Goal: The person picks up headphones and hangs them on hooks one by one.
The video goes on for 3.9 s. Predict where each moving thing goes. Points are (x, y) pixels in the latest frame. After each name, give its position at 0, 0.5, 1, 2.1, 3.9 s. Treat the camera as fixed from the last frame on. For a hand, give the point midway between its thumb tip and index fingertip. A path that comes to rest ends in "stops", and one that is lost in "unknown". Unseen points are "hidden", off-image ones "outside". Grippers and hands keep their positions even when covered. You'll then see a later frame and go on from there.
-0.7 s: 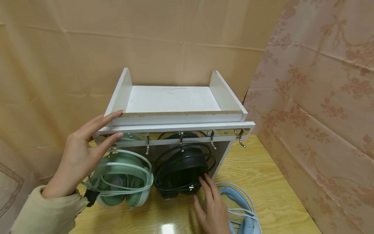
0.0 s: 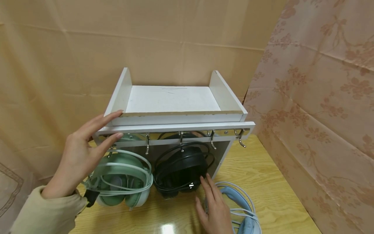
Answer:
right hand: (198, 187) (201, 188) (207, 196) (229, 207) unknown

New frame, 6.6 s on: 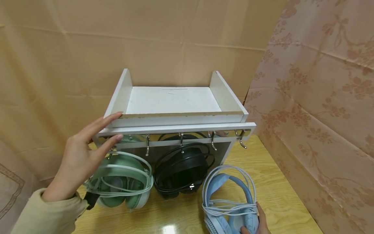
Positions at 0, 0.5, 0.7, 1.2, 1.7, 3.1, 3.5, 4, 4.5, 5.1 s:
light blue headphones: (231, 205) (233, 202) (235, 200) (237, 197) (240, 195) (246, 187) (246, 185) (246, 181) (248, 176) hidden
right hand: (251, 215) (253, 212) (254, 210) (256, 207) (259, 206) (263, 197) (262, 195) (262, 190) (264, 186) unknown

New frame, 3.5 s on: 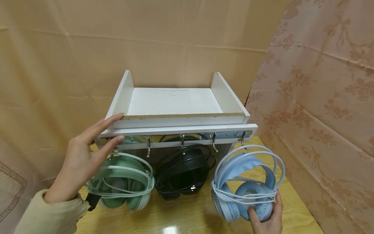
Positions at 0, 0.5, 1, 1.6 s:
light blue headphones: (247, 187) (248, 182) (249, 178) hidden
right hand: (264, 197) (263, 192) (265, 188) unknown

